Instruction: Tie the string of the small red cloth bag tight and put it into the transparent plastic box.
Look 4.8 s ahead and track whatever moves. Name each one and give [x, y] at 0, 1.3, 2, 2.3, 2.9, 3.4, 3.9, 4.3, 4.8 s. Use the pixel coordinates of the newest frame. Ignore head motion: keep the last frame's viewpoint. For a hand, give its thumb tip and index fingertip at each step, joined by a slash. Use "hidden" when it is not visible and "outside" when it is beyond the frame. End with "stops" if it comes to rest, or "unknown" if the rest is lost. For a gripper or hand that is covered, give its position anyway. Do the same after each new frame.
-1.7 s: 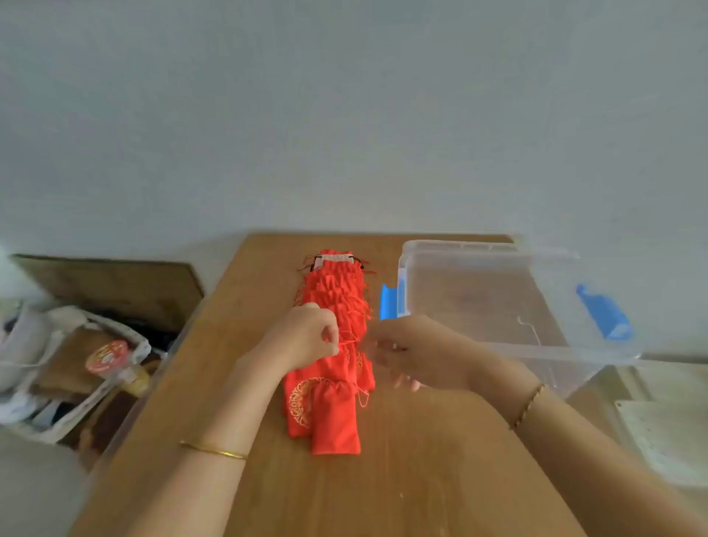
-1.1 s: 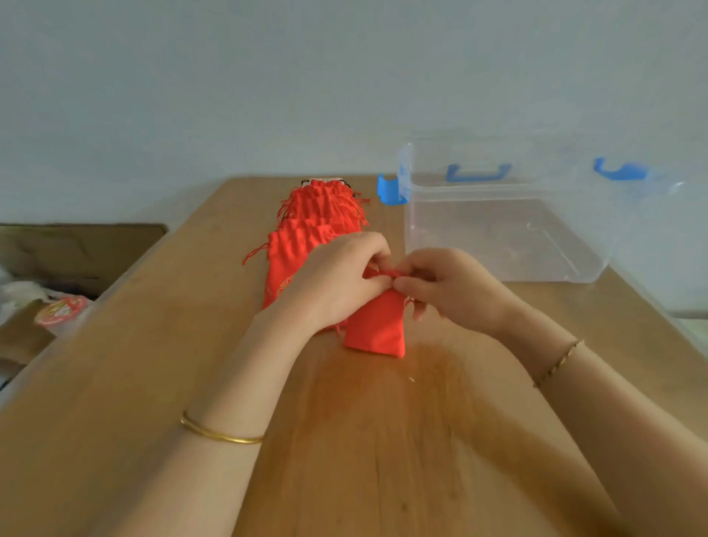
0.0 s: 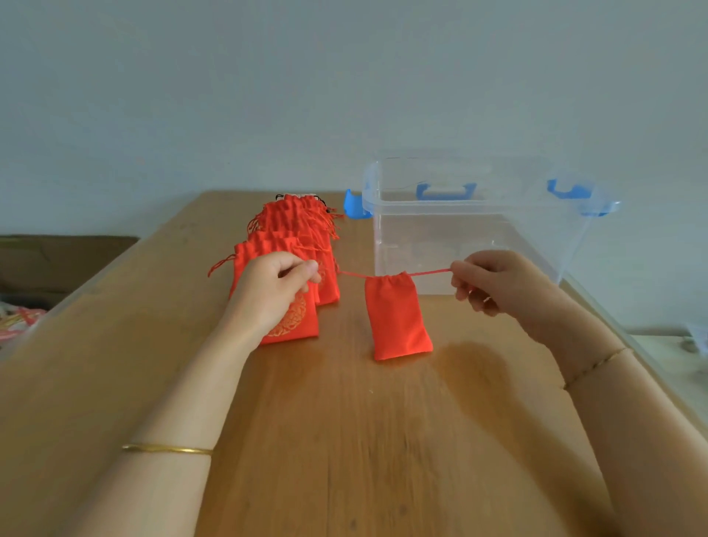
small red cloth bag: [396, 317] [403, 304] [384, 282] [387, 271] [395, 281] [406, 305] [405, 312] [396, 308] [383, 307]
left hand: [312, 259]/[319, 279] [398, 224]/[412, 232] [383, 236]/[404, 224] [382, 228]/[400, 208] [388, 241]/[407, 223] [399, 247]/[418, 236] [392, 242]/[404, 231] [358, 233]/[364, 265] [345, 225]/[346, 261]
right hand: [453, 265]/[454, 290] [415, 236]/[412, 252] [408, 234]/[415, 252] [431, 234]/[442, 247] [448, 196]/[444, 184] [414, 250]/[394, 248] [407, 249]/[403, 257] [428, 236]/[422, 254] [440, 266]/[446, 275]

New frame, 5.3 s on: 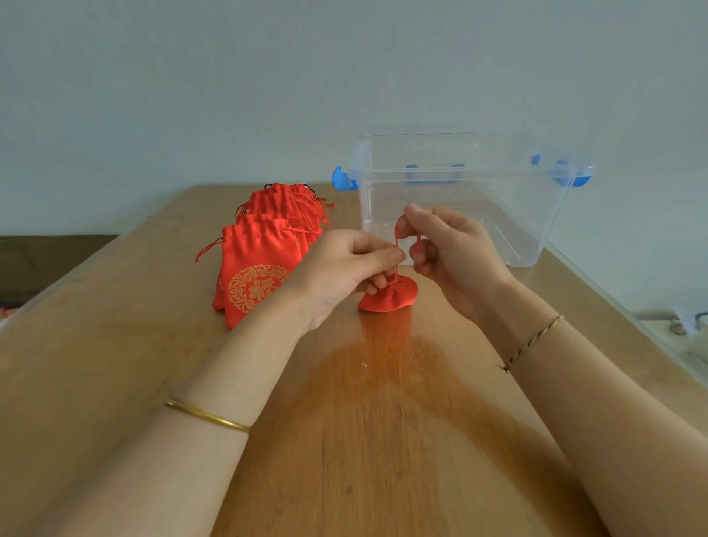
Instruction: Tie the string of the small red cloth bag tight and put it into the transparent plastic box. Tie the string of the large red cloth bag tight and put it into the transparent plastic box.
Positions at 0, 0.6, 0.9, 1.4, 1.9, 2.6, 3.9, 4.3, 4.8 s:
small red cloth bag: [389, 295] [385, 289] [377, 289] [378, 277] [382, 278] [381, 274] [389, 236] stops
large red cloth bag with gold emblem: [259, 277] [259, 277] [259, 277] [259, 277] [259, 277] [259, 277] [259, 277] [262, 274] [282, 284]
left hand: [401, 255]/[401, 261] [380, 245]/[380, 246] [372, 246]/[371, 245] [357, 234]/[351, 223] [386, 248]/[383, 238] [356, 230]/[357, 237] [301, 197]/[311, 197] [264, 239]/[261, 220] [302, 224]/[298, 219]
right hand: [407, 203]/[398, 225] [387, 256]/[393, 249] [373, 270]/[379, 258] [382, 250]/[386, 261] [387, 247]/[387, 258] [409, 245]/[397, 251] [403, 148]/[400, 148] [335, 242]/[320, 235] [320, 247]/[331, 215]

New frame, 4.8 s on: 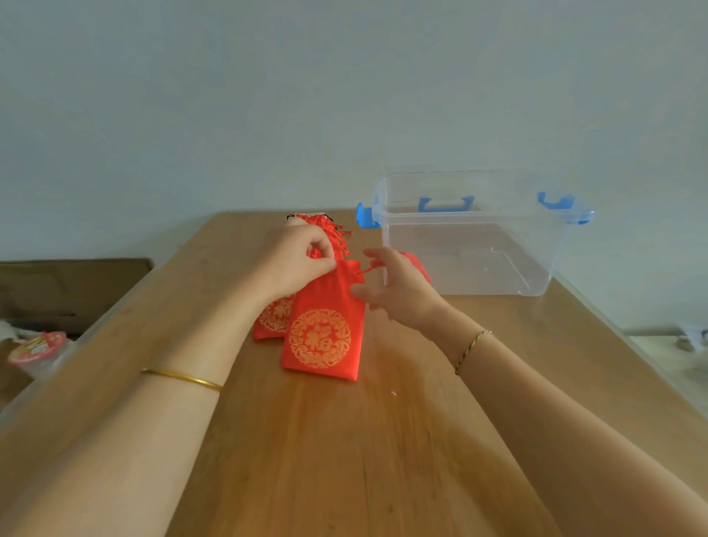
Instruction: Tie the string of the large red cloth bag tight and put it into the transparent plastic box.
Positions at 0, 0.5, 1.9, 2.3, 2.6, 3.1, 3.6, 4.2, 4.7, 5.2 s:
large red cloth bag with gold emblem: [324, 324] [423, 351] [436, 356] [454, 384] [457, 394] [450, 386] [441, 382] [447, 379] [421, 388] [419, 372]
left hand: [333, 264]/[331, 261] [377, 304]/[386, 302] [376, 253]/[392, 264] [434, 308]/[440, 301] [425, 304]/[434, 319] [411, 300]/[425, 300] [405, 311]/[416, 300] [398, 298]/[409, 295] [412, 298]/[417, 293] [366, 280]/[382, 296]
right hand: [350, 285]/[358, 254] [430, 302]/[438, 314] [474, 253]/[465, 272] [434, 266]/[427, 287] [442, 274]/[427, 285] [422, 300]/[423, 312] [419, 341]/[399, 303] [426, 298]/[405, 297] [412, 303]/[409, 312] [440, 293]/[440, 304]

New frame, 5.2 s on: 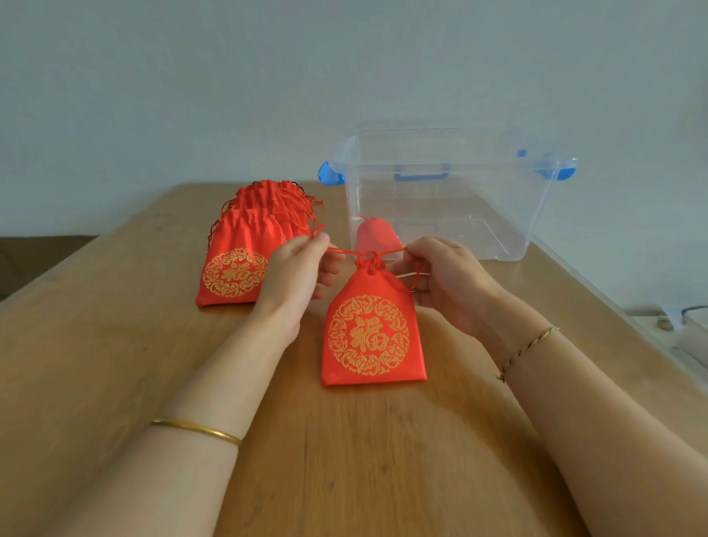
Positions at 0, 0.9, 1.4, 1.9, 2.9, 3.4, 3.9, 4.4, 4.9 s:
large red cloth bag with gold emblem: [371, 327] [378, 314] [396, 345] [381, 349] [393, 335] [388, 335] [367, 317] [368, 222] [379, 179]
left hand: [323, 234]/[340, 253] [332, 218]/[359, 231] [384, 266]/[388, 279] [369, 258]/[375, 265] [358, 263]/[330, 234] [380, 269]/[375, 259] [352, 257]/[354, 264] [324, 154]/[330, 154] [273, 183]/[290, 172]
right hand: [405, 249]/[403, 259] [426, 256]/[423, 259] [416, 211]/[381, 235] [384, 271]/[389, 251] [379, 268]/[382, 278] [381, 268]/[385, 282] [409, 262]/[405, 267] [385, 211]/[388, 183] [383, 156]/[378, 147]

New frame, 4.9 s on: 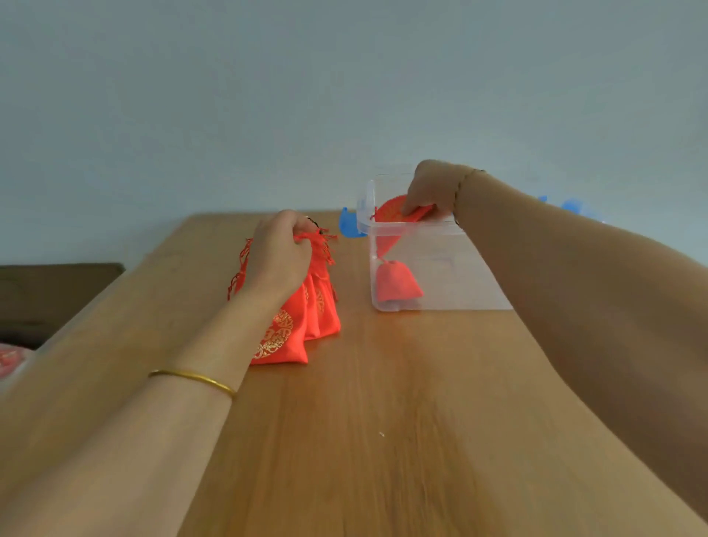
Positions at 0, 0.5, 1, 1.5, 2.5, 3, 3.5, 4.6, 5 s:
large red cloth bag with gold emblem: [396, 220] [408, 285] stops
large red cloth bag with gold emblem: [278, 327] [275, 328] [277, 337] [411, 352] [407, 359] [420, 356] [421, 430] [411, 415] [417, 409]
left hand: [296, 240]/[312, 227] [262, 269]/[270, 258] [296, 262]/[300, 250] [391, 291]/[397, 263] [337, 287]/[341, 305] [293, 240]/[306, 266] [429, 312]/[443, 311] [403, 307]/[411, 302] [412, 326]/[433, 310]
right hand: [405, 208]/[399, 197] [384, 187]/[364, 181] [329, 307]/[344, 283] [440, 305]/[434, 310] [466, 294]/[461, 298] [512, 263]/[510, 279] [462, 256]/[451, 279] [414, 307]/[413, 340] [412, 325]/[397, 334]

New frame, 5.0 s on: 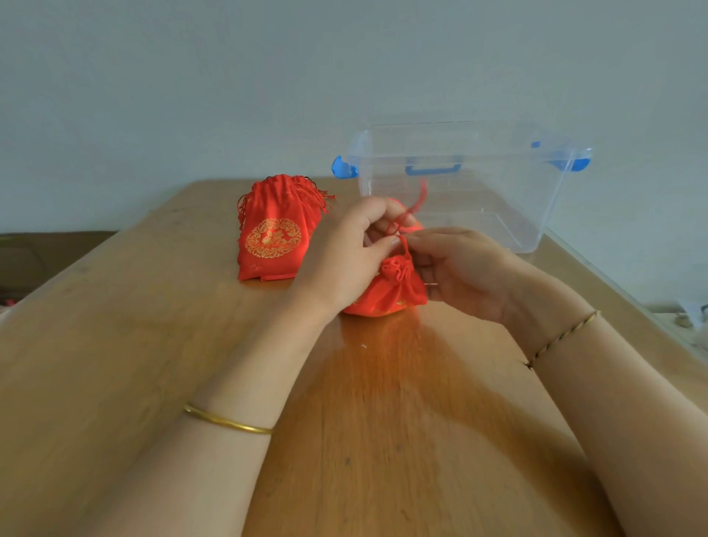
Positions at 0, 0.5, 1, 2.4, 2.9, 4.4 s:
large red cloth bag with gold emblem: [389, 290] [383, 283] [384, 271] [381, 297] [368, 290] [398, 267]
left hand: [395, 242]/[414, 222] [384, 221]/[393, 219] [337, 210]/[336, 226] [388, 243]/[391, 250] [371, 239]/[371, 238] [399, 242]/[397, 234]
right hand: [395, 243]/[380, 249] [412, 219]/[413, 235] [439, 213]/[448, 227] [385, 266]/[390, 255] [388, 262]/[385, 268] [396, 245]/[402, 249]

